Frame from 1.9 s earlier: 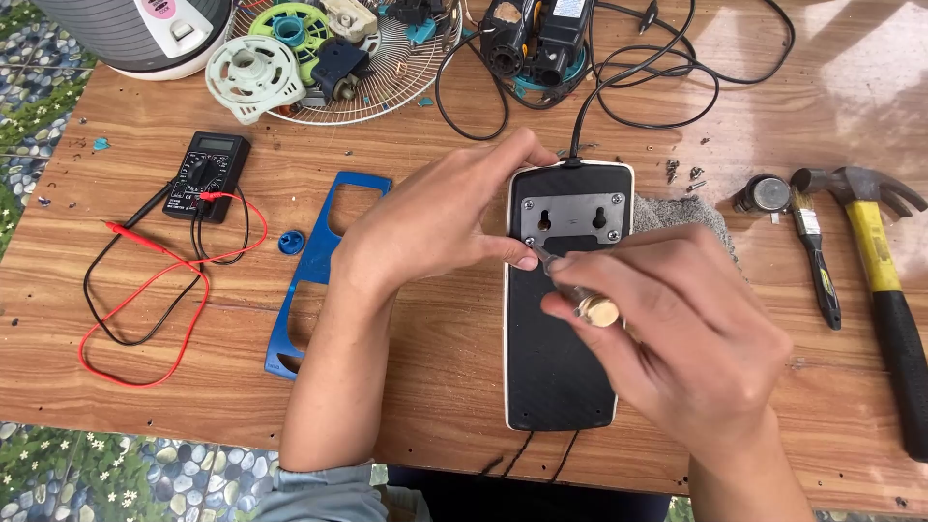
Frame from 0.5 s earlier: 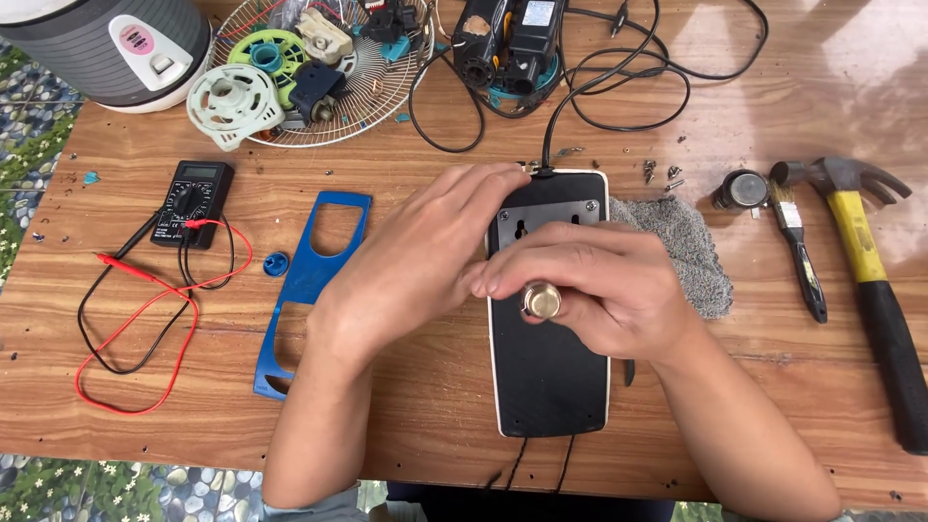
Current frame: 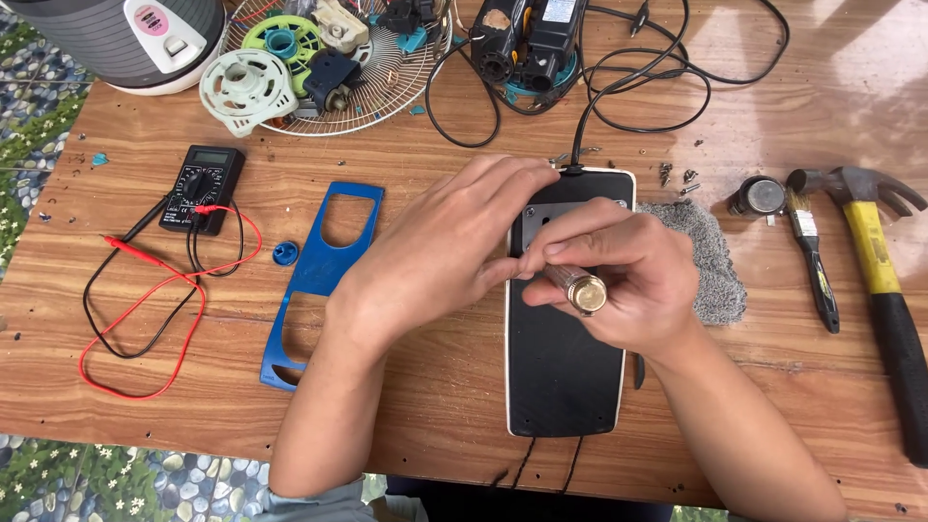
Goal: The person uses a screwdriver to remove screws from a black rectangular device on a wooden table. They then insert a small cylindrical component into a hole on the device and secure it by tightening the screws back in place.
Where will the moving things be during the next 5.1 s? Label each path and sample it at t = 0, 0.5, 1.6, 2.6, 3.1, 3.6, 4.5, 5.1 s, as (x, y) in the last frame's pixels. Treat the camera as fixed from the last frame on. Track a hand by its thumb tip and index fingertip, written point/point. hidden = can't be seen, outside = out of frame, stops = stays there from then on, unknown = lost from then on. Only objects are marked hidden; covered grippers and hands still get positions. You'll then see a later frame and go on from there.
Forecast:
clear screwdriver with brass cap: (568, 280) (555, 275) (535, 274) (539, 283) (600, 290) (589, 295) (569, 302) (567, 262)
black rectangular device with white rim: (568, 304) (566, 310) (557, 306) (557, 307) (560, 322) (557, 324) (560, 296) (562, 295)
left hand: (522, 275)/(553, 179) (526, 312)/(553, 162) (529, 297)/(554, 260) (553, 297)/(578, 260) (562, 281)/(631, 259) (548, 280)/(653, 263) (574, 310)/(591, 280) (566, 278)/(578, 243)
right hand: (527, 297)/(546, 255) (576, 283)/(561, 251) (535, 259)/(508, 262) (543, 271)/(556, 259) (548, 254)/(596, 272) (573, 224)/(578, 256) (544, 259)/(562, 237) (560, 266)/(560, 259)

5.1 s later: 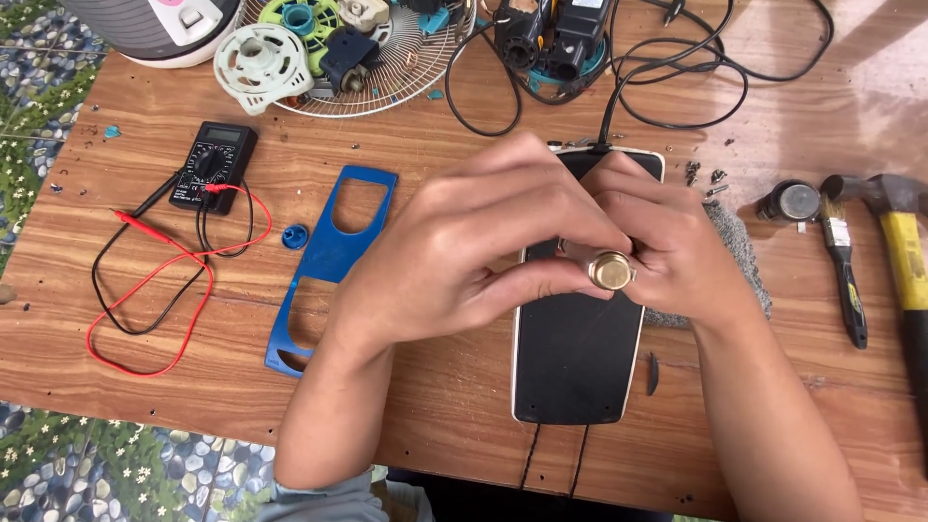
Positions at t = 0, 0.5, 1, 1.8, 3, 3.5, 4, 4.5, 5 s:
clear screwdriver with brass cap: (597, 262) (602, 254) (582, 253) (613, 266) (594, 235) (741, 183) (655, 203) (653, 209) (651, 212)
black rectangular device with white rim: (584, 296) (583, 292) (581, 296) (580, 290) (581, 282) (579, 320) stops
left hand: (602, 283)/(614, 244) (600, 277)/(654, 217) (599, 288)/(587, 251) (593, 276)/(642, 243) (608, 259)/(582, 229) (539, 243)/(532, 217) (527, 251)/(520, 247) (517, 254)/(514, 259) (505, 263)/(513, 250)
right hand: (588, 266)/(585, 257) (573, 239)/(579, 249) (566, 272)/(588, 243) (566, 236)/(588, 239) (569, 251)/(575, 232) (701, 116)/(700, 112) (605, 160)/(624, 162) (603, 161)/(628, 176) (600, 166)/(628, 177)

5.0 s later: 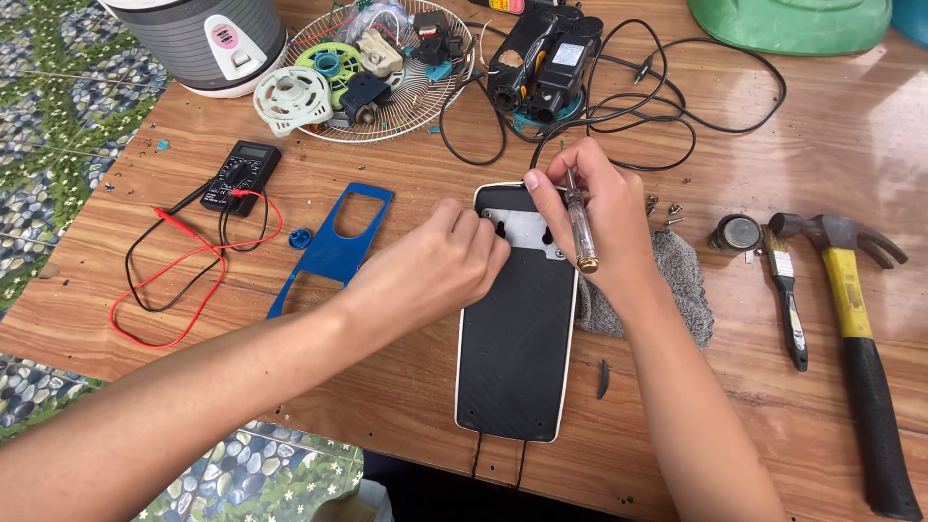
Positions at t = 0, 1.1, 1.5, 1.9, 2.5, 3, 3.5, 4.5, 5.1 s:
left hand: (460, 252)/(468, 242) (463, 248)/(471, 245) (481, 255)/(464, 258) (472, 244)/(471, 235) (473, 249)/(467, 246) (473, 245)/(472, 244) (471, 245)/(475, 237) (466, 247)/(472, 243) (478, 250)/(469, 254)

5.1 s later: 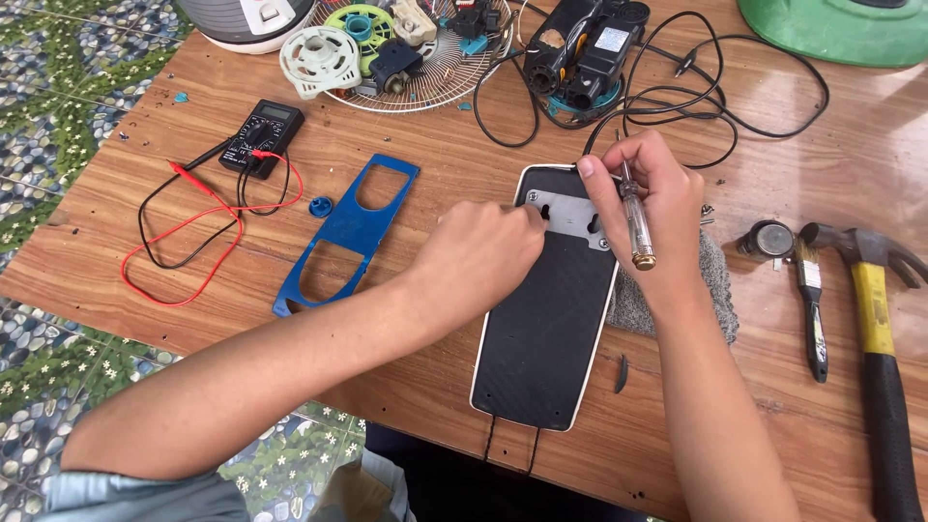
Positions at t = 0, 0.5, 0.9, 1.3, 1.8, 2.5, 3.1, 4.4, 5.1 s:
clear screwdriver with brass cap: (634, 209) (604, 363) (585, 381) (587, 386) stops
left hand: (516, 236)/(506, 239) (534, 228)/(529, 239) (500, 239)/(498, 240) (507, 248)/(505, 240) (492, 246)/(493, 247) (523, 256)/(503, 246) (494, 237)/(501, 257) (495, 236)/(503, 253) (517, 208)/(483, 214)
right hand: (590, 161)/(610, 174) (555, 341)/(598, 301) (547, 347)/(591, 315) (551, 351)/(591, 321) (548, 352)/(591, 321) (555, 354)/(592, 323) stops

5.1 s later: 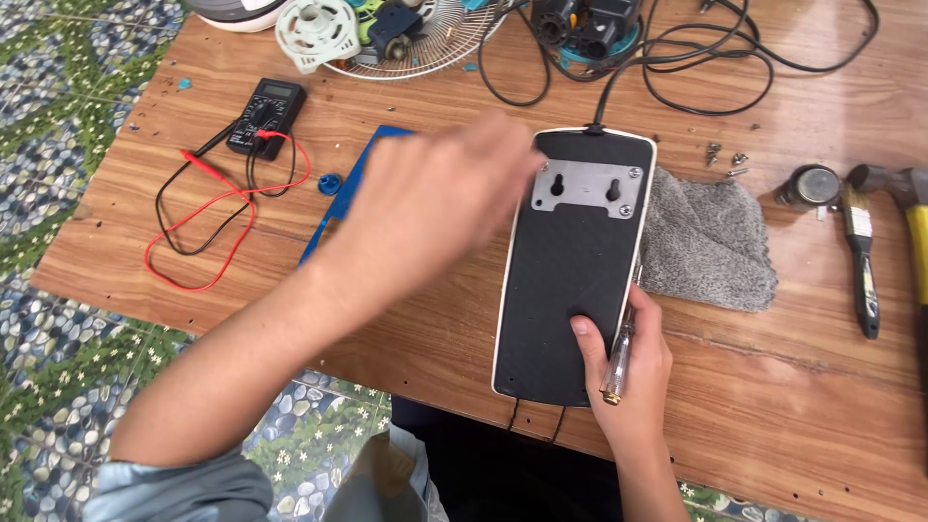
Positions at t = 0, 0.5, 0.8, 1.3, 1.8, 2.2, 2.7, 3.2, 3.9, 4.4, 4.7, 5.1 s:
clear screwdriver with brass cap: (621, 352) (622, 348) (631, 354) (759, 184) (738, 66) (646, 93) (578, 147) (522, 148) (567, 124) (542, 126) (605, 113) (583, 137)
left hand: (534, 160)/(498, 170) (459, 165)/(447, 140) (558, 211)/(561, 121) (557, 192)/(560, 119) (564, 221)/(561, 122) (562, 222)/(552, 139) (560, 223)/(547, 143) (547, 200)/(555, 141) (568, 222)/(576, 119) (569, 223)/(556, 139) stops
right hand: (582, 322)/(621, 290) (583, 319)/(619, 288) (596, 320)/(642, 284) (834, 221)/(717, 138) (888, 5)/(719, 94) (732, 31)/(629, 135) (571, 99)/(573, 201) (513, 139)/(522, 169) (616, 81)/(612, 111) (585, 57)/(574, 121) (647, 126)/(657, 81) (578, 171)/(597, 102)

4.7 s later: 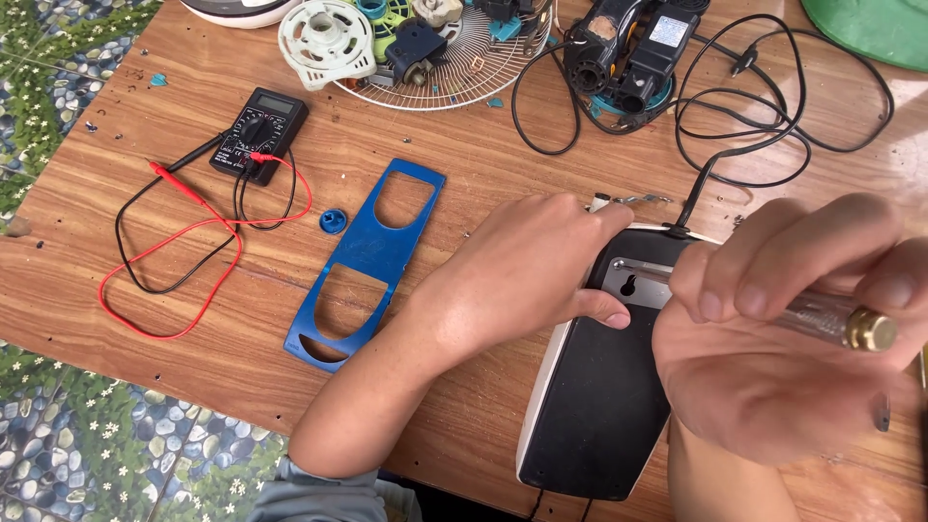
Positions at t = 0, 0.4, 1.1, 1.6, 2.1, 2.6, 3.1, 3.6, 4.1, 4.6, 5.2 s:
clear screwdriver with brass cap: (776, 304) (720, 306) (706, 334) (712, 324) (688, 315) (720, 335) (707, 313) (683, 342) (699, 324) (707, 312) (702, 295)
black rectangular device with white rim: (612, 360) (615, 358) (632, 369) stops
left hand: (623, 329)/(609, 234) (622, 330)/(609, 236) (670, 325)/(686, 288) (674, 298)/(670, 294) (675, 304)/(648, 285) (665, 301)/(679, 298) (673, 300)/(671, 292) (650, 286)/(632, 288) (663, 283)/(645, 296) (680, 289)/(641, 279) (683, 309)/(646, 278)
right hand: (859, 357)/(858, 287) (713, 348)/(740, 267) (670, 354)/(725, 323) (688, 351)/(802, 272) (654, 339)/(737, 300) (760, 303)/(694, 313) (685, 368)/(745, 300) (741, 374)/(636, 314) (681, 313)/(660, 291) (671, 348)/(719, 285) (676, 324)/(728, 265)

